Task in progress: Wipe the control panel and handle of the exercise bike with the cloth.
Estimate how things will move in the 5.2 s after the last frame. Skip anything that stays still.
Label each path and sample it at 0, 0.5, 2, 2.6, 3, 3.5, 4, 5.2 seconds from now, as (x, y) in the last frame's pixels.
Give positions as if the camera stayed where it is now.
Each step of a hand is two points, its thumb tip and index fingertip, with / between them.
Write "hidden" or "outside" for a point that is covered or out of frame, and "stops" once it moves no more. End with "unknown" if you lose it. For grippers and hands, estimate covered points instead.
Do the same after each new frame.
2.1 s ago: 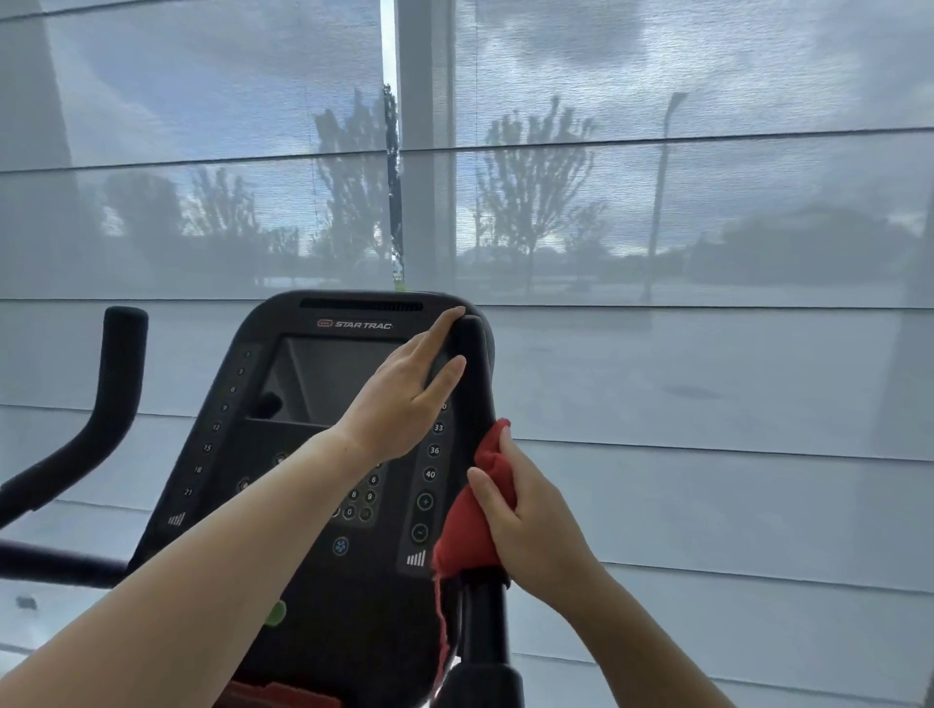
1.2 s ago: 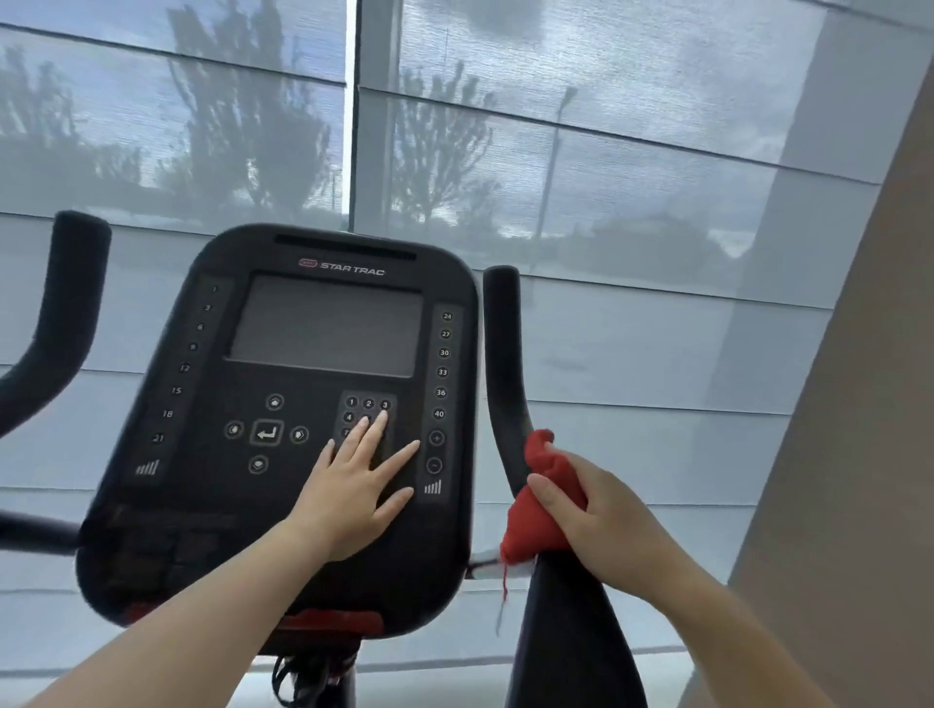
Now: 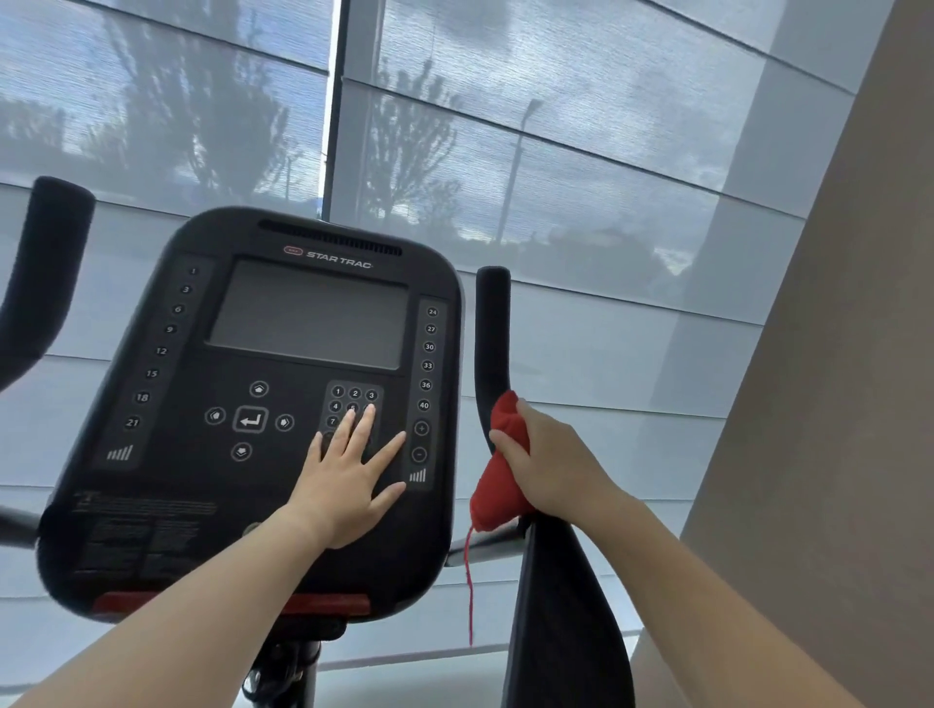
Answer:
red cloth: (501, 474) (499, 417) (500, 467) (487, 346) (486, 340) (485, 355) (473, 374) (498, 471)
right hand: (493, 426)/(504, 429) (488, 380)/(502, 365) (480, 483)/(465, 420) (476, 345)/(467, 314) (471, 373)/(470, 338) (461, 377)/(467, 349) (470, 401)/(461, 369) (494, 462)/(486, 471)

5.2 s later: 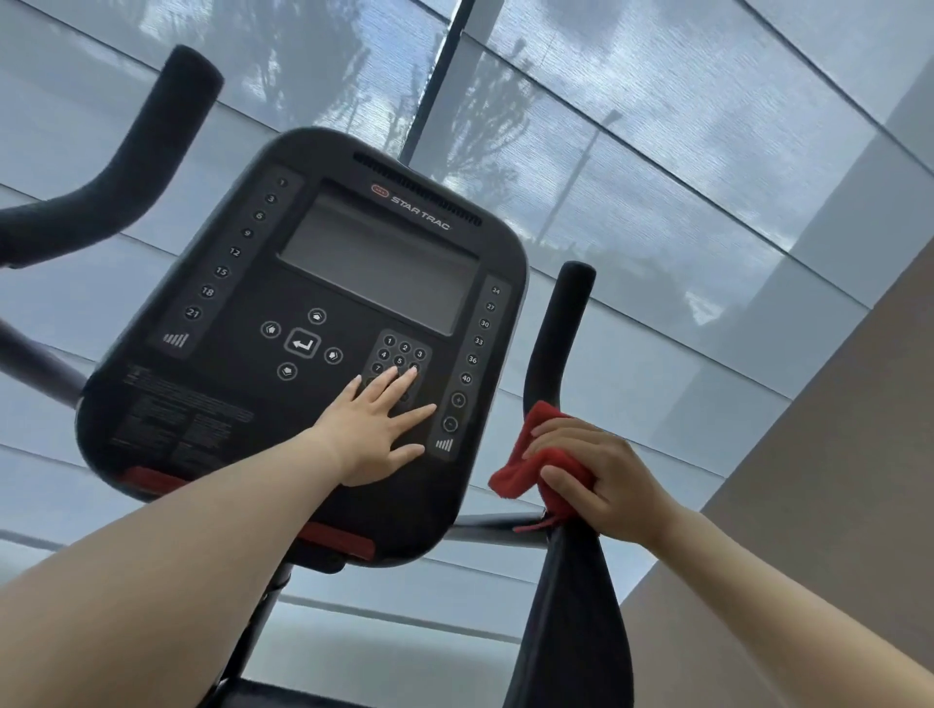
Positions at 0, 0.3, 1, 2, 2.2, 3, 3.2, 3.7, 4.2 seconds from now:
red cloth: (540, 464) (650, 317) (548, 358) (567, 537) (578, 552) (570, 633) (557, 625) (567, 633) (567, 657)
left hand: (422, 443)/(434, 399) (423, 450)/(436, 398) (421, 454)/(437, 400) (482, 443)/(495, 396) (477, 491)/(490, 436) (468, 590)/(449, 556) (460, 594)/(441, 590) (467, 606)/(435, 603) (447, 591)/(435, 595)
right hand: (541, 455)/(527, 461) (687, 271)/(641, 289) (541, 337)/(580, 298) (574, 499)/(566, 481) (576, 522)/(558, 496) (555, 634)/(530, 575) (545, 617)/(532, 540) (558, 663)/(561, 569) (564, 678)/(556, 580)

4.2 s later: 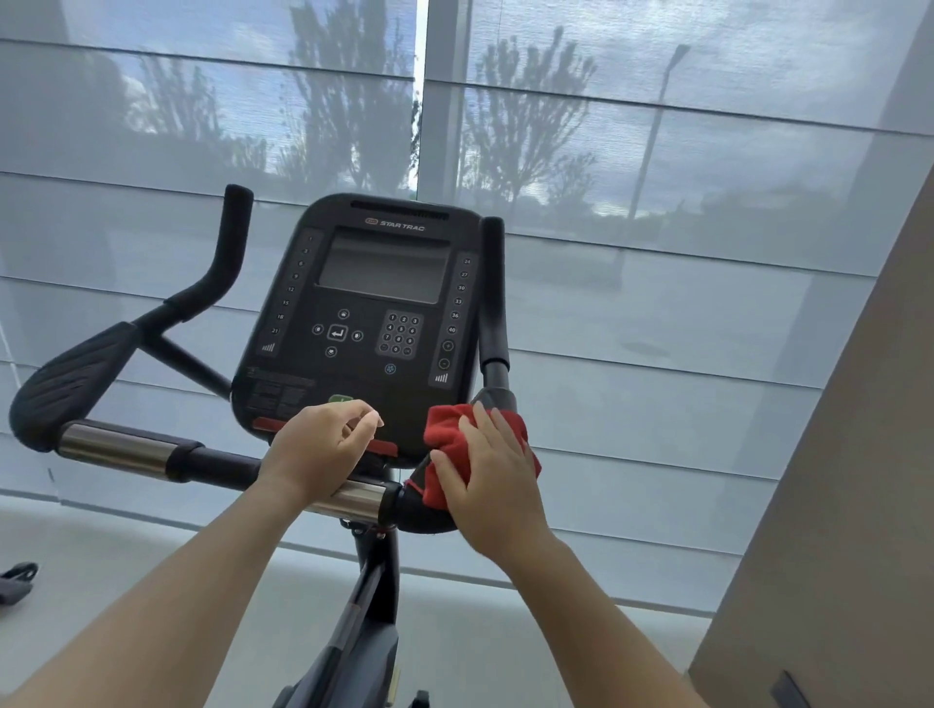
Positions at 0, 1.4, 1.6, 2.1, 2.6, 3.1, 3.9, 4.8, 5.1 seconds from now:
red cloth: (454, 445) (479, 421) (474, 435) (469, 437) (458, 441) (458, 446) (426, 466) (450, 434) (454, 439)
left hand: (371, 412)/(382, 427) (381, 420)/(382, 427) (382, 420)/(385, 428) (382, 425)/(382, 434) (382, 426)/(382, 434) (381, 426)/(383, 432) (337, 431)/(332, 459) (337, 431)/(337, 449) (329, 432)/(318, 460)
right hand: (437, 446)/(453, 410) (463, 421)/(489, 396) (458, 434)/(489, 411) (455, 425)/(489, 404) (444, 431)/(479, 414) (437, 441)/(467, 415) (386, 457)/(405, 457) (438, 439)/(452, 406) (432, 433)/(481, 401)

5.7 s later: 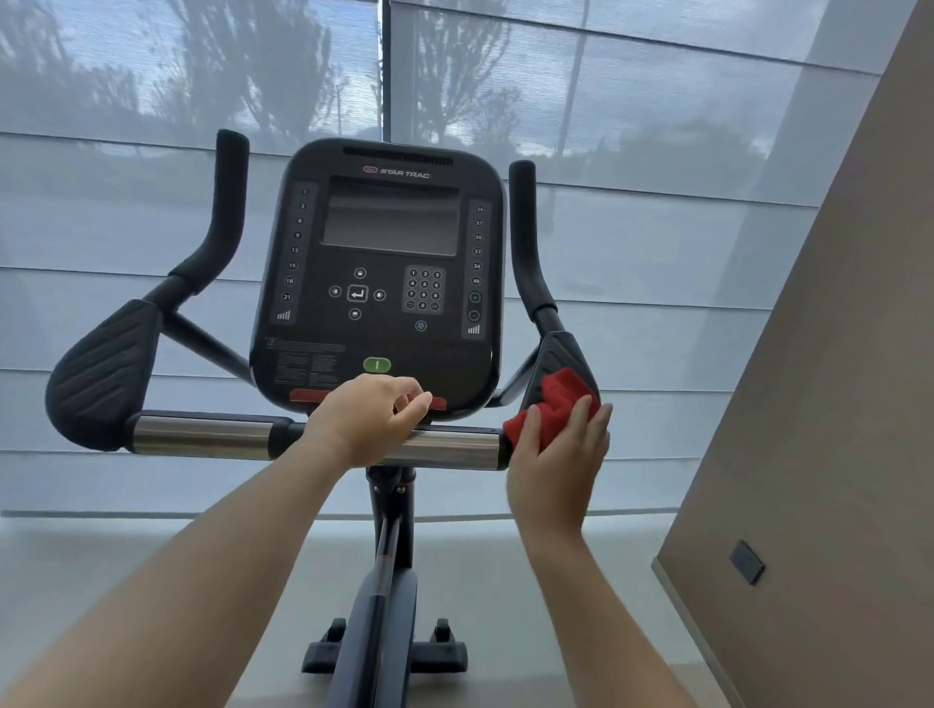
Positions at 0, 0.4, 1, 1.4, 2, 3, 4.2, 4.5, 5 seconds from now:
red cloth: (555, 404) (550, 414) (537, 411) (524, 379) (533, 435) (457, 446) (395, 449) (359, 461) (387, 378)
left hand: (424, 391)/(422, 411) (426, 393)/(411, 426) (425, 391)/(415, 415) (421, 389)/(411, 415) (355, 404)/(326, 437) (335, 416)/(316, 440) (299, 401)/(262, 433) stops
right hand: (535, 407)/(583, 391) (543, 406)/(590, 396) (525, 405)/(562, 374) (506, 364)/(511, 356) (446, 424)/(452, 422) (372, 435)/(410, 421) (347, 399)/(371, 427) (335, 377)/(368, 418) (398, 297)/(415, 327)

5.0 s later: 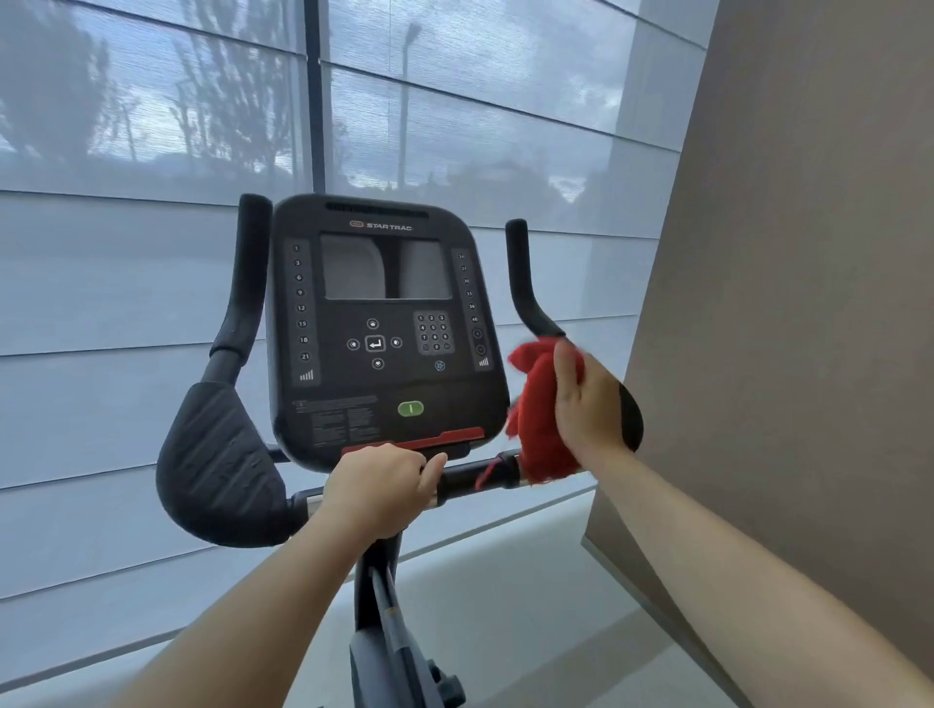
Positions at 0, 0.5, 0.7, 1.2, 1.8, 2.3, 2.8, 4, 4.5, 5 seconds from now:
red cloth: (543, 409) (525, 472) (544, 466) (510, 475) (541, 476) (504, 473) (428, 495) (446, 491) (436, 495) (393, 510)
left hand: (441, 445)/(405, 488) (440, 446)/(404, 487) (441, 446)/(403, 486) (441, 448)/(405, 488) (440, 448)/(404, 488) (408, 440)/(386, 446) (307, 433)/(297, 472) (308, 433)/(292, 477) (304, 429)/(290, 481) (274, 418)/(274, 440)
right hand: (561, 343)/(545, 364) (518, 444)/(514, 434) (536, 436)/(537, 429) (493, 453)/(509, 437) (539, 437)/(542, 447) (513, 426)/(508, 442) (431, 444)/(437, 470) (433, 446)/(440, 468) (400, 457)/(411, 475) (345, 465)/(357, 482)

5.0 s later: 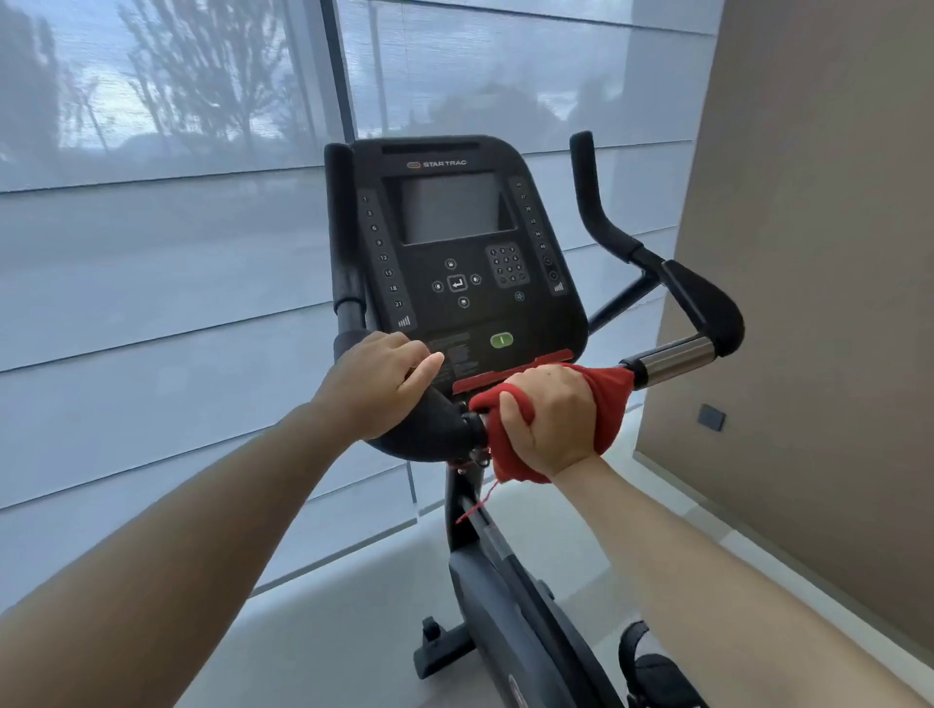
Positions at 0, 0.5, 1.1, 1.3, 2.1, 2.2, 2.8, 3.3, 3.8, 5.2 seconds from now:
red cloth: (555, 416) (530, 425) (539, 420) (573, 405) (607, 398) (600, 405) (555, 421) (457, 382) (417, 406) (422, 401)
left hand: (436, 349)/(426, 373) (421, 359)/(413, 386) (442, 340)/(442, 390) (465, 360)/(447, 402) (468, 361)/(442, 398) (466, 359)/(440, 397) (448, 362)/(448, 400) (392, 330)/(400, 337) (396, 336)/(403, 354) (377, 318)/(391, 330)
right hand: (507, 383)/(510, 399) (496, 377)/(501, 397) (508, 373)/(506, 392) (559, 355)/(558, 385) (576, 348)/(577, 383) (569, 349)/(561, 384) (533, 376)/(528, 392) (494, 292)/(468, 343) (440, 359)/(430, 379) (418, 357)/(431, 361)

